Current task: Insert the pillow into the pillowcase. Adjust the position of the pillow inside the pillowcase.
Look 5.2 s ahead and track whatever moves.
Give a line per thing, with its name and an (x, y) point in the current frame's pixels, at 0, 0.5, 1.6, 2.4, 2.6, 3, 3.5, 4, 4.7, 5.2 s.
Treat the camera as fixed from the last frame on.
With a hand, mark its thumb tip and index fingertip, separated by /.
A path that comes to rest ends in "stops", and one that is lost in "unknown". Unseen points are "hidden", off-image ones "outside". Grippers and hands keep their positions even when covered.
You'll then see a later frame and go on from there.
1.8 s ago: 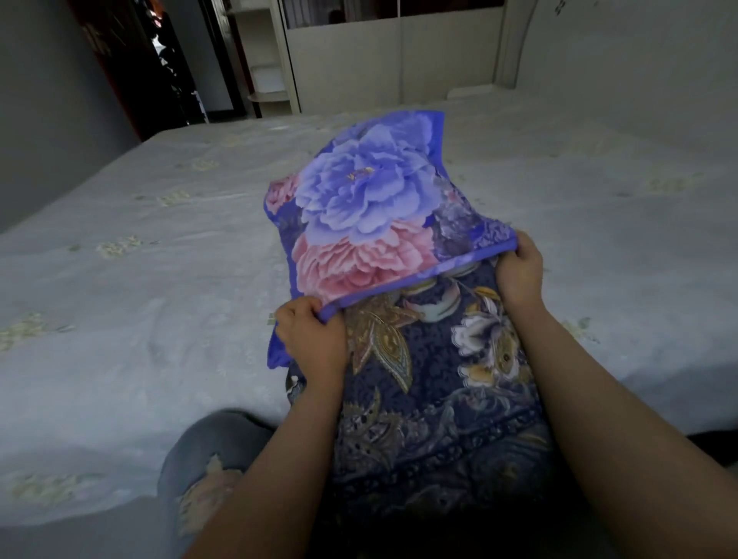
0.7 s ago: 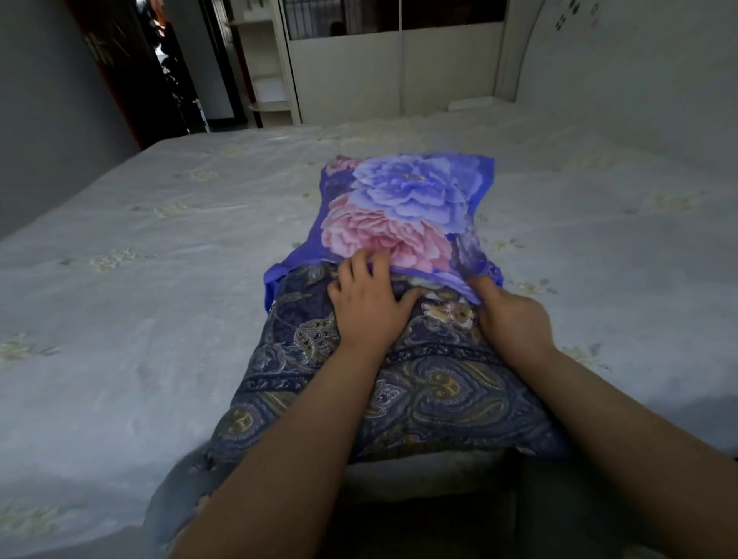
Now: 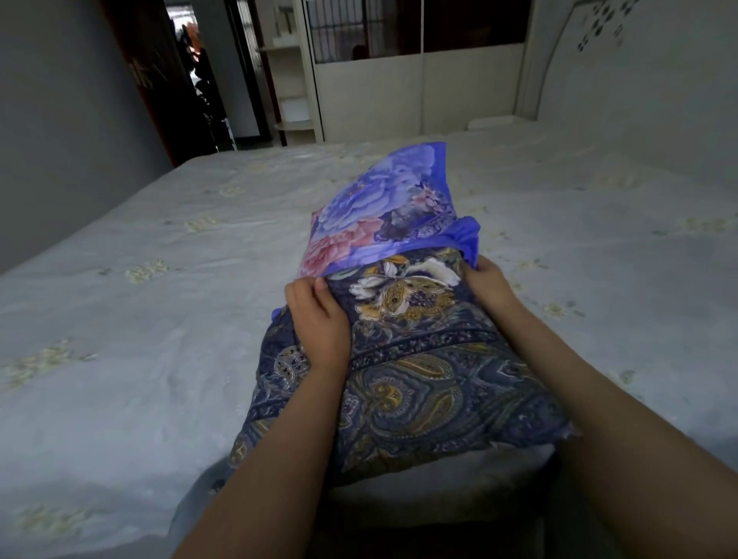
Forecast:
dark paisley and brown pillow: (404, 346) (424, 315) (457, 350) (496, 353) (465, 389) (409, 366) (396, 345) (442, 322) (429, 351) (292, 345)
purple floral pillowcase: (386, 219) (458, 171) (430, 249) (392, 273) (436, 261) (406, 240) (324, 263) (332, 278) (329, 295) (321, 267)
left hand: (315, 282)/(324, 293) (342, 297)/(352, 293) (387, 287)/(405, 264) (399, 393)/(394, 381) (364, 347)/(362, 343) (371, 285)/(370, 297) (353, 324)/(345, 330) (382, 388)/(352, 362) (435, 372)/(437, 387) (361, 343)/(288, 341)
right hand: (452, 256)/(447, 266) (319, 218)/(319, 218) (422, 404)/(422, 301) (512, 257)/(504, 243) (457, 369)/(477, 316) (480, 311)/(486, 294) (449, 291)/(448, 262) (517, 233)/(501, 250) (436, 269)/(455, 290) (365, 328)/(391, 305)

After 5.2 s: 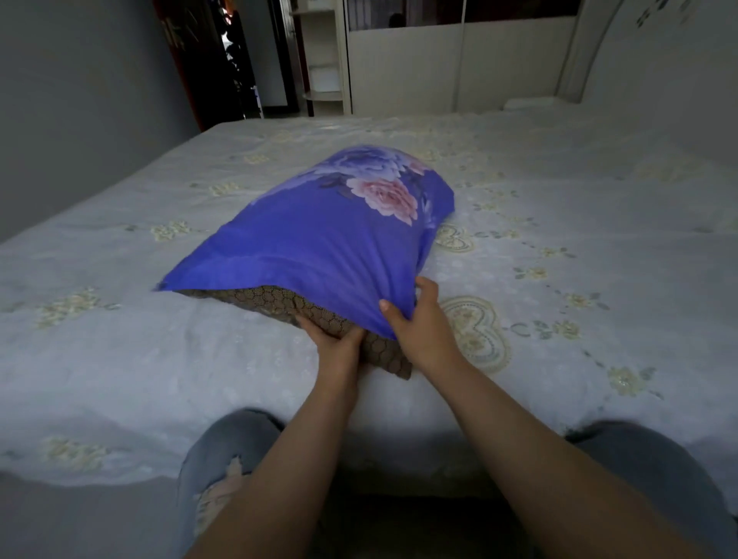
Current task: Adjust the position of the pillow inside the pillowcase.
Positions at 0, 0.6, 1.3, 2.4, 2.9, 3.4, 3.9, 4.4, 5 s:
dark paisley and brown pillow: (306, 311) (277, 307) (282, 322) (375, 335) (336, 364) (380, 331) (406, 260) (499, 263) (514, 263)
purple floral pillowcase: (340, 236) (332, 236) (347, 242) (367, 246) (355, 251) (361, 244) (404, 160) (472, 173) (481, 172)
left hand: (374, 315)/(302, 308) (338, 271)/(373, 270) (378, 319)/(402, 312) (317, 320)/(328, 310) (301, 335)/(276, 347) (319, 337)/(313, 324) (370, 249)/(369, 224) (395, 292)/(391, 288) (399, 274)/(420, 268)
right hand: (379, 300)/(408, 280) (360, 319)/(352, 315) (376, 331)/(372, 284) (438, 283)/(439, 238) (348, 335)/(338, 324) (385, 308)/(389, 303) (468, 209)/(472, 189) (520, 312)/(508, 334) (488, 266)/(507, 236)

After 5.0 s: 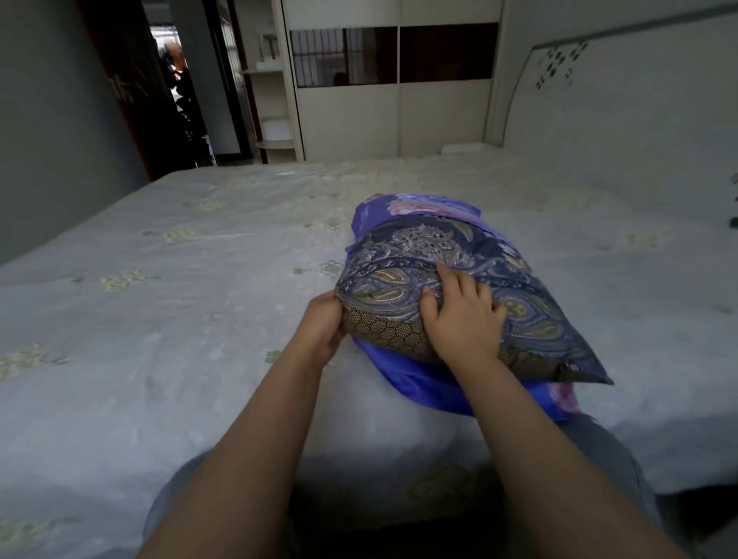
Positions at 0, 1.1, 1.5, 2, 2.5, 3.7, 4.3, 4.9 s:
dark paisley and brown pillow: (450, 282) (412, 389) (405, 384) (405, 360) (386, 407) (404, 413) (406, 419) (416, 418)
purple floral pillowcase: (415, 210) (405, 224) (412, 239) (359, 233) (360, 279) (370, 289) (374, 295) (377, 298)
left hand: (355, 300)/(373, 294) (378, 308)/(349, 262) (387, 306)/(378, 271) (359, 276)/(361, 256) (328, 249)/(304, 233) (359, 260)/(359, 254) (332, 253)/(340, 256) (364, 248)/(364, 252)
right hand: (428, 287)/(442, 261) (377, 314)/(397, 318) (403, 303)/(418, 310) (435, 266)/(427, 254) (374, 325)/(399, 324) (394, 247)/(398, 255) (411, 262)/(413, 259) (396, 244)/(399, 251)

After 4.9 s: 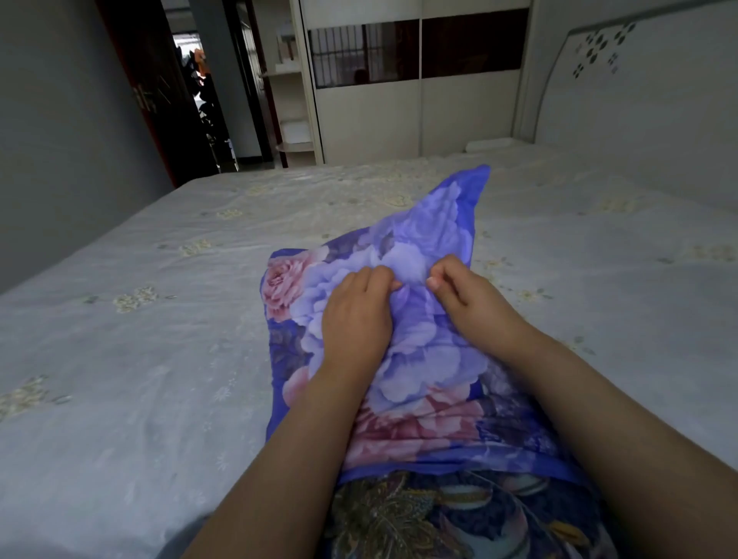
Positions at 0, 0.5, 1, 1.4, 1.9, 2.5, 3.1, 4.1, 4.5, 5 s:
dark paisley and brown pillow: (455, 513) (408, 527) (413, 543) outside (418, 550) (417, 540) outside outside outside outside
purple floral pillowcase: (404, 346) (413, 356) (421, 357) (420, 380) (368, 368) (349, 352) (348, 370) (353, 376) (360, 370) (352, 407)
left hand: (387, 285)/(387, 289) (398, 269)/(390, 269) (454, 217)/(464, 231) (475, 273)/(473, 278) (330, 245)/(323, 255) (295, 240)/(293, 249) (306, 237)/(297, 253) (260, 298)/(264, 310) (240, 384)/(242, 376) (252, 375)/(255, 385)
right hand: (426, 281)/(429, 287) (495, 311)/(497, 350) (487, 319)/(485, 353) (461, 334)/(487, 371) (479, 477)/(440, 356) (474, 372)/(461, 362) (477, 424)/(464, 403) (361, 351)/(348, 330) (298, 381)/(292, 360) (279, 325)/(297, 313)

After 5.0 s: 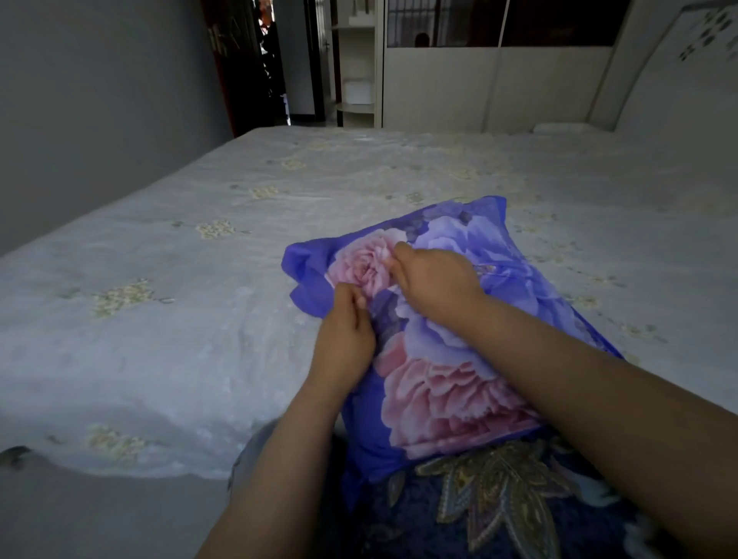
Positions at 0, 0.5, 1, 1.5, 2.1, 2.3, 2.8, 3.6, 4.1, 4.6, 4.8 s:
dark paisley and brown pillow: (490, 490) (502, 515) (514, 506) (518, 482) (534, 512) (526, 527) (500, 513) (489, 414) (506, 387) (502, 355) (504, 376)
purple floral pillowcase: (444, 340) (450, 353) (485, 330) (571, 324) (593, 346) (562, 351) (549, 339) (520, 259) (521, 226) (475, 216) (478, 220)
left hand: (362, 296)/(362, 306) (410, 355)/(378, 387) (402, 354)/(371, 324) (457, 371)/(461, 338) (487, 417)/(464, 428) (456, 436)/(455, 428) (465, 420)/(443, 423) (451, 327)/(439, 317) (422, 286)/(406, 266) (460, 242)/(459, 252) (502, 293)/(471, 274)
right hand: (385, 258)/(397, 252) (323, 282)/(344, 274) (432, 207)/(438, 203) (580, 198)/(592, 195) (610, 199)/(618, 207) (580, 201)/(587, 206) (562, 193)/(565, 193) (453, 306)/(455, 283) (601, 265)/(607, 282) (548, 263)/(561, 251) (585, 264)/(579, 259)

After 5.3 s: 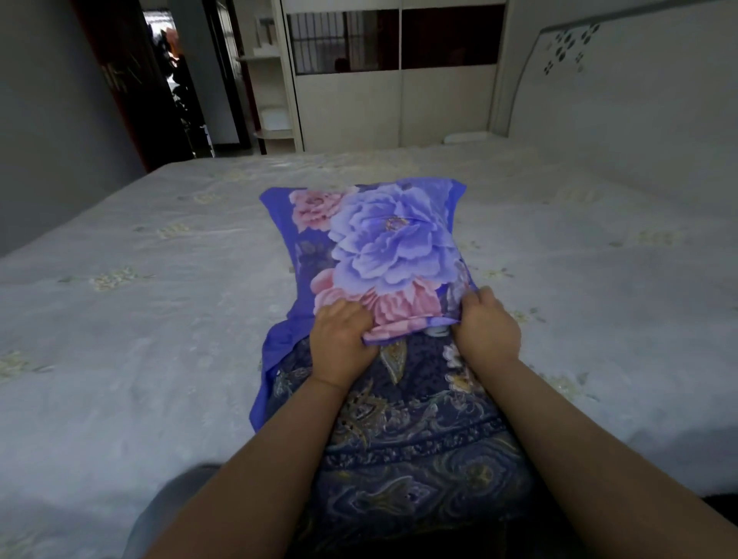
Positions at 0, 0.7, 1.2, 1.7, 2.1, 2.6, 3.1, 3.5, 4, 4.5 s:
dark paisley and brown pillow: (404, 409) (398, 425) (390, 409) (401, 448) (400, 442) (434, 356) (340, 331) (338, 406) (334, 415) (346, 399)
purple floral pillowcase: (369, 259) (370, 269) (365, 263) (369, 290) (378, 287) (370, 195) (395, 230) (307, 296) (339, 275) (341, 287)
left hand: (373, 318)/(360, 333) (295, 354)/(297, 347) (333, 333)/(333, 333) (339, 394)/(338, 402) (355, 394)/(347, 344) (379, 352)/(364, 296) (229, 254)/(242, 243) (253, 292)/(240, 298) (271, 301)/(247, 279) (287, 283)/(289, 290)
right hand: (465, 315)/(470, 308) (495, 330)/(505, 322) (446, 307)/(455, 310) (486, 340)/(492, 317) (500, 360)/(497, 355) (451, 182)/(447, 181) (229, 238)/(235, 233) (346, 262)/(381, 272) (393, 228)/(421, 218) (367, 268)/(380, 273)

